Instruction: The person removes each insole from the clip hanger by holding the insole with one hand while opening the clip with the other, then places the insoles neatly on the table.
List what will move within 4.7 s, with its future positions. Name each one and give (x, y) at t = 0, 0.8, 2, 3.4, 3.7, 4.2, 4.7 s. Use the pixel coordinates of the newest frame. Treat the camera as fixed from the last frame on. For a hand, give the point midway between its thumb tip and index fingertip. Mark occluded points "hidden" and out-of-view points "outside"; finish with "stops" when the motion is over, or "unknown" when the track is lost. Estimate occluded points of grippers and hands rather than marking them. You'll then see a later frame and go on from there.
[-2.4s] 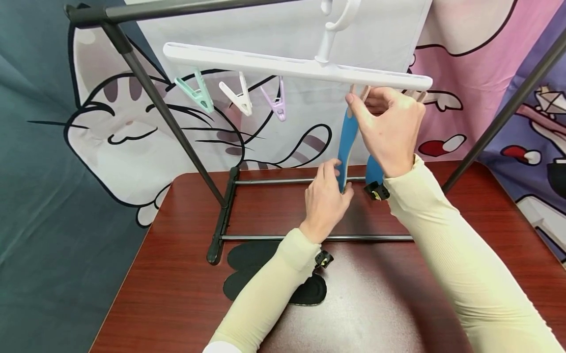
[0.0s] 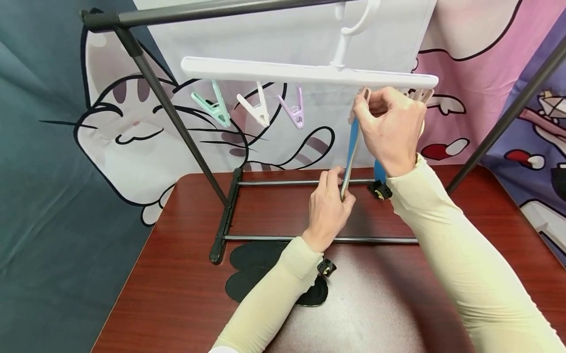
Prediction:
blue insole: (351, 154) (348, 157) (359, 183) (381, 224) (387, 236) (389, 251) (389, 252)
left hand: (346, 181) (340, 185) (338, 205) (354, 232) (360, 240) (364, 250) (365, 253)

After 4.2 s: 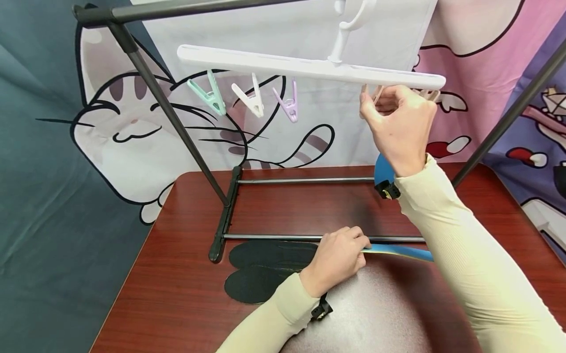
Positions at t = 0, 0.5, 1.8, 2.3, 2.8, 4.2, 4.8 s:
left hand: (363, 249) (364, 253) (362, 271) (362, 273) (367, 270) (376, 208) (382, 194)
right hand: (369, 92) (369, 93) (370, 93) (374, 92) (378, 95) (422, 96) (445, 86)

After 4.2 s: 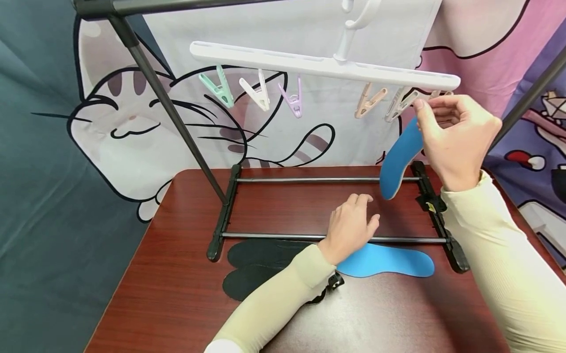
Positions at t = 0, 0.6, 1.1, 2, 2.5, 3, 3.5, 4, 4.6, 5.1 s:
beige clip: (436, 96) (436, 96) (426, 101) (421, 106) (421, 109) stops
left hand: (376, 208) (381, 195) (383, 188) (383, 183) (381, 181) (378, 182) (378, 183) (378, 185) (379, 187) (376, 189)
right hand: (425, 97) (448, 87) (434, 86) (434, 91) (435, 93) stops

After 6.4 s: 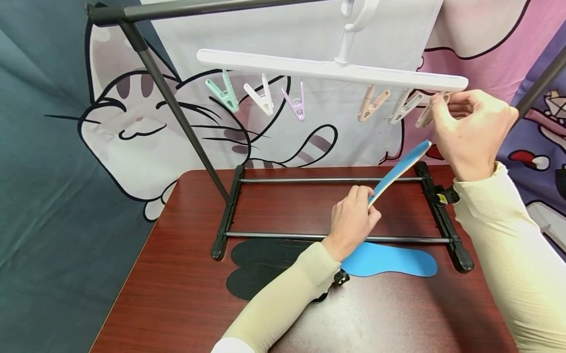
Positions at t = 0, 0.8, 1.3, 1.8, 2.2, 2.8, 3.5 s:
blue insole: (398, 171) (405, 201) (404, 215) (411, 244) (414, 271) (413, 289) (398, 298)
white clip hanger: (333, 71) (333, 72) (335, 71) (336, 70) (340, 70) (342, 70) (349, 70)
beige clip: (428, 112) (433, 111) (437, 109) (439, 108) (440, 105) (443, 101) (444, 94)
left hand: (372, 202) (372, 224) (367, 235) (376, 257) (372, 281) (375, 297) (379, 313)
right hand: (445, 93) (448, 92) (451, 91) (452, 88) (453, 86) (455, 84) (453, 81)

